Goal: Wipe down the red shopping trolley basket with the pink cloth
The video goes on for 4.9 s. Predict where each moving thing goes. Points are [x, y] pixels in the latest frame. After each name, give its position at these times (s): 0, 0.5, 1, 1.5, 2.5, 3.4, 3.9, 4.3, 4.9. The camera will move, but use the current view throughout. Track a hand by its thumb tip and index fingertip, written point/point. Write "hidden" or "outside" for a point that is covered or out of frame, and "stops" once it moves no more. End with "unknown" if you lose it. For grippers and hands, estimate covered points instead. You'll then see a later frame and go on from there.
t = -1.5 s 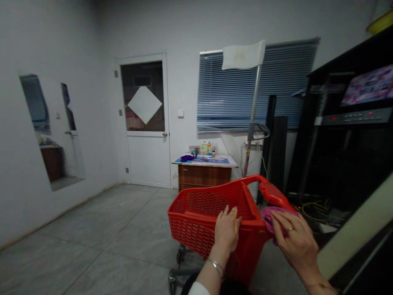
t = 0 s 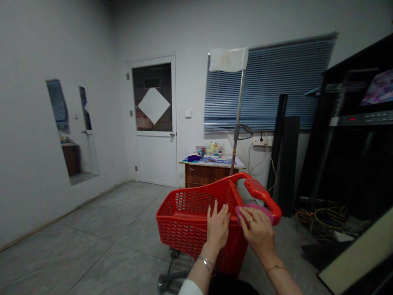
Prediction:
pink cloth: [254, 214] [264, 212] [269, 212] [253, 213] [268, 208] [252, 214] [271, 209] [261, 212] [261, 211]
right hand: [243, 217]/[240, 208] [256, 213]/[256, 205] [267, 215]/[266, 204] [242, 220]/[238, 211] [259, 213]/[259, 203] [240, 220]/[235, 210] [259, 212]/[257, 203] [253, 216]/[248, 206] [254, 218]/[249, 207]

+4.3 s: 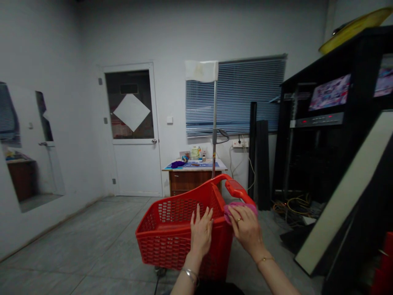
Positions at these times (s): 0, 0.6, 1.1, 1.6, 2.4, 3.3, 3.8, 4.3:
red shopping trolley: [189, 229] [190, 228] [191, 230] [197, 223] [205, 223] [213, 227] [219, 228] [219, 232]
pink cloth: [239, 211] [240, 211] [244, 210] [226, 220] [239, 212] [241, 219] [219, 211] [224, 218]
left hand: [210, 220]/[213, 209] [210, 221]/[213, 210] [207, 221]/[212, 211] [193, 215]/[198, 208] [234, 228]/[227, 214] [208, 212]/[208, 202] [208, 215]/[208, 205] [201, 216]/[203, 207]
right hand: [233, 217]/[229, 207] [234, 219]/[229, 209] [244, 215]/[241, 205] [225, 225]/[222, 215] [241, 212]/[238, 204] [236, 203]/[232, 199] [216, 215]/[215, 205] [221, 224]/[222, 214]

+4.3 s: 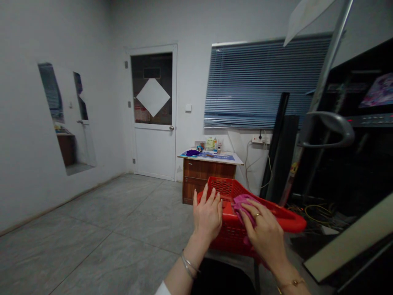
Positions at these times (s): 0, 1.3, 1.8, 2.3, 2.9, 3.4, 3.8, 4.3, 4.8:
red shopping trolley: [238, 220] [237, 211] [235, 205] [234, 204] [227, 201] stops
pink cloth: [246, 208] [248, 194] [250, 194] [245, 190] [242, 187] [240, 186] [238, 185] [242, 186] [251, 191]
left hand: [220, 202]/[222, 195] [223, 191]/[223, 189] [222, 184]/[222, 186] [222, 184]/[222, 186] [224, 186]/[225, 180] stops
right hand: [242, 213]/[242, 205] [238, 196]/[240, 190] [251, 189]/[251, 186] [247, 189]/[247, 185] [242, 188]/[242, 182] [239, 188]/[239, 183] [232, 188]/[233, 183] [237, 188]/[237, 183] [248, 188]/[249, 183]

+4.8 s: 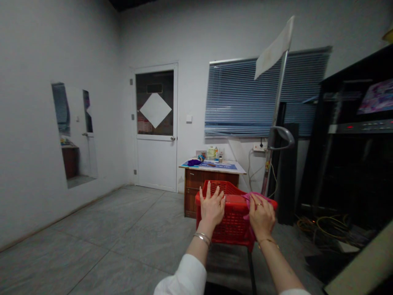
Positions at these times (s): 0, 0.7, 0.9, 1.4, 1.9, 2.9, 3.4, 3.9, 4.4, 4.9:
pink cloth: [255, 203] [248, 199] [240, 197] [242, 198] [255, 200] [245, 198] [242, 197] [260, 203] [258, 205] [246, 200]
right hand: [251, 200]/[252, 194] [242, 201]/[243, 195] [236, 203]/[235, 196] [236, 204]/[236, 197] [251, 202]/[252, 196] [243, 204]/[243, 196] [236, 204]/[236, 197] [257, 205]/[258, 198] [258, 209]/[258, 200] [243, 206]/[243, 198]

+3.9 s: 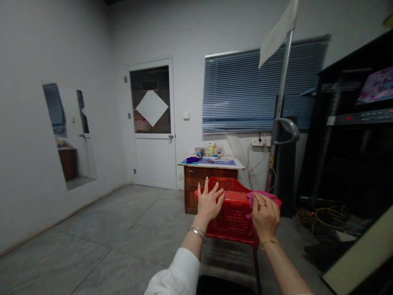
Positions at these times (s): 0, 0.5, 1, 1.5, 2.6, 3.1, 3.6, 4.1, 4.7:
pink cloth: [258, 198] [256, 200] [243, 196] [261, 203] [257, 212] [269, 218] [257, 209] [260, 213] [247, 211]
left hand: [224, 196]/[225, 189] [223, 195]/[225, 190] [221, 195]/[223, 190] [227, 193]/[227, 189] [233, 197]/[235, 194] [220, 194]/[225, 193] [221, 195]/[226, 194] [222, 196]/[227, 194] [211, 190]/[213, 186]
right hand: [255, 200]/[256, 193] [255, 204]/[256, 195] [241, 202]/[240, 194] [258, 200]/[258, 195] [261, 205]/[260, 199] [286, 207]/[280, 205] [271, 202]/[268, 198] [253, 197]/[262, 194] [240, 199]/[246, 195]

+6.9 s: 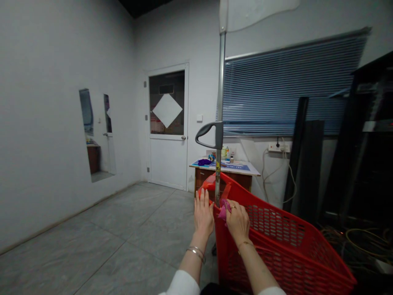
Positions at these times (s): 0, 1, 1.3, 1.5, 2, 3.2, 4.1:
pink cloth: [225, 210] [229, 213] [224, 211] [242, 221] [233, 213] [240, 213] [242, 216]
right hand: [227, 207]/[226, 201] [229, 208]/[230, 205] [227, 206]/[228, 205] [245, 217]/[247, 217] [235, 213]/[236, 205] [238, 212]/[239, 206] [240, 213]/[241, 208]

